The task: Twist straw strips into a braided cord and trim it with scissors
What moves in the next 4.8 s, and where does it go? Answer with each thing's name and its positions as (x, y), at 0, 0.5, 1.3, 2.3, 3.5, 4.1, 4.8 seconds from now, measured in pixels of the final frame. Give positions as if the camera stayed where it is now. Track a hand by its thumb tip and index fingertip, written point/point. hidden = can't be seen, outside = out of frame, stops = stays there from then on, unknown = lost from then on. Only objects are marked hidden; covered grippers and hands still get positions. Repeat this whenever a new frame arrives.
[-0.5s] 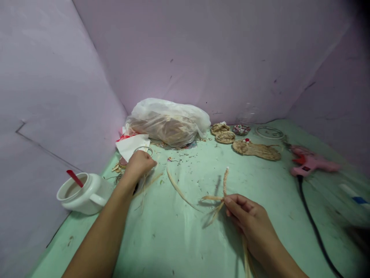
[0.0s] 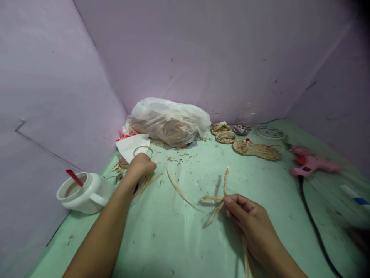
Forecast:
thin straw strip: (142, 189) (141, 187) (142, 188) (200, 188) (191, 225) (205, 228) (224, 232)
left hand: (150, 168)/(149, 169) (145, 172)/(140, 172) (149, 175)/(145, 177) (196, 189)/(194, 192) (213, 204)/(212, 210) (212, 199)/(217, 212) (220, 201)/(219, 198)
right hand: (221, 196)/(225, 208) (221, 197)/(224, 208) (221, 196)/(222, 206) (220, 200)/(222, 210) (219, 200)/(221, 211) (219, 197)/(218, 206) (226, 195)/(224, 201)

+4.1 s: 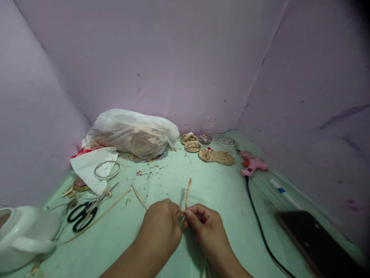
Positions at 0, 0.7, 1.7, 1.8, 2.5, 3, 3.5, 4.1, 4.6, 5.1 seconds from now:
thin straw strip: (173, 246) (190, 246) hidden hidden hidden hidden hidden hidden hidden hidden
left hand: (179, 213)/(183, 225) (187, 213)/(185, 210) (188, 216)/(191, 217) (189, 218)/(189, 223) (188, 216)/(186, 221) (185, 215)/(183, 224) (185, 214)/(183, 221) (183, 215)/(184, 217) (185, 212)/(178, 215) (184, 205)/(180, 216)
right hand: (184, 209)/(184, 219) (189, 206)/(188, 212) (186, 208)/(187, 221) (186, 207)/(187, 217) (185, 210)/(183, 214) (187, 214)/(182, 214) (187, 213)/(184, 217) (186, 220)/(179, 220) (184, 241)/(171, 220) (196, 209)/(191, 207)

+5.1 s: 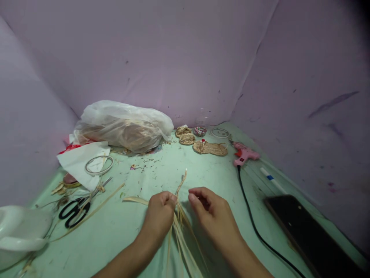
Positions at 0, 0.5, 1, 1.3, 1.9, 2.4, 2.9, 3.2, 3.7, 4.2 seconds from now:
left hand: (178, 196)/(174, 207) (184, 201)/(180, 212) (182, 201)/(182, 212) (181, 203)/(181, 213) (181, 213)/(182, 221) (185, 215)/(186, 223) (181, 206)/(179, 217) (181, 204)/(178, 213) (180, 210)/(179, 217) (177, 205)/(176, 210)
right hand: (189, 199)/(185, 198) (179, 206)/(177, 214) (180, 208)/(180, 218) (180, 202)/(184, 210) (182, 199)/(185, 206) (182, 199)/(187, 206) (177, 204)/(180, 211) (178, 203)/(180, 212) (180, 206)/(179, 213) (182, 213)/(177, 220)

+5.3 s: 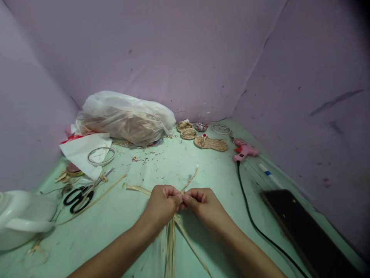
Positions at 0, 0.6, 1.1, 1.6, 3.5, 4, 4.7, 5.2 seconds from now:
long straw strip: (95, 202) (95, 202) (95, 202) (95, 202) (95, 202) (109, 206) (178, 235) (162, 234)
left hand: (182, 198)/(182, 205) (182, 194)/(179, 201) (183, 196)/(183, 202) (184, 199)/(183, 205) (138, 190)/(140, 185) (112, 184)/(115, 184) (174, 207)/(168, 212) (170, 203)/(167, 204)
right hand: (180, 196)/(181, 208) (182, 194)/(181, 201) (179, 197)/(186, 200) (183, 197)/(185, 203) (181, 195)/(183, 199) (181, 194)/(183, 200) (182, 192)/(181, 199) (177, 199)/(178, 207)

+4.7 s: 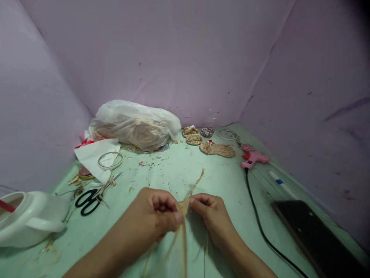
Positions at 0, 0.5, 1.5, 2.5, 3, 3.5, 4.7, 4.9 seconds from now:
braided straw cord: (193, 190) (190, 191) (192, 191) (186, 194) (186, 194) (185, 195) (185, 193) (184, 197)
long straw strip: (184, 243) (168, 242) (174, 242) (164, 249) (160, 252) (157, 250) (155, 247) (155, 250)
left hand: (180, 213)/(175, 218) (176, 210)/(173, 211) (177, 208)/(176, 213) (175, 217)/(175, 220) (178, 218)/(180, 216) (183, 208)/(184, 220) (181, 215)/(180, 220) (177, 215)/(178, 223)
right hand: (188, 198)/(187, 206) (183, 205)/(184, 214) (187, 201)/(186, 207) (187, 210)/(185, 215) (186, 209)/(185, 214) (185, 210)/(186, 217) (186, 209)/(183, 214) (184, 212)/(183, 218)

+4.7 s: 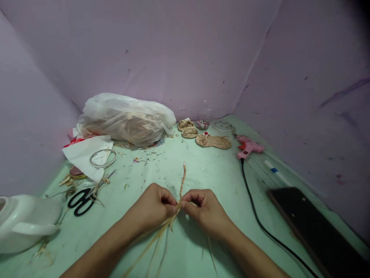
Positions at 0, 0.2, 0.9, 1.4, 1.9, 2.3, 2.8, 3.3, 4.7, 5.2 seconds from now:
braided straw cord: (182, 188) (180, 191) (186, 186) (187, 185) (186, 182) (184, 183) (186, 182) (187, 181) (188, 187) (179, 183)
left hand: (177, 209)/(177, 215) (174, 210)/(175, 217) (179, 202)/(176, 209) (179, 209)/(183, 207) (174, 191)/(174, 183) (178, 205)/(179, 211) (180, 204)/(181, 213) (176, 192)/(178, 189) (181, 201)/(182, 210) (180, 198)/(179, 201)
right hand: (182, 203)/(180, 209) (180, 206)/(180, 212) (180, 196)/(177, 198) (181, 195)/(180, 196) (180, 194)/(183, 202) (180, 195)/(185, 204) (180, 194)/(181, 200) (182, 194)/(187, 202) (187, 200)/(183, 205) (184, 209)/(176, 205)

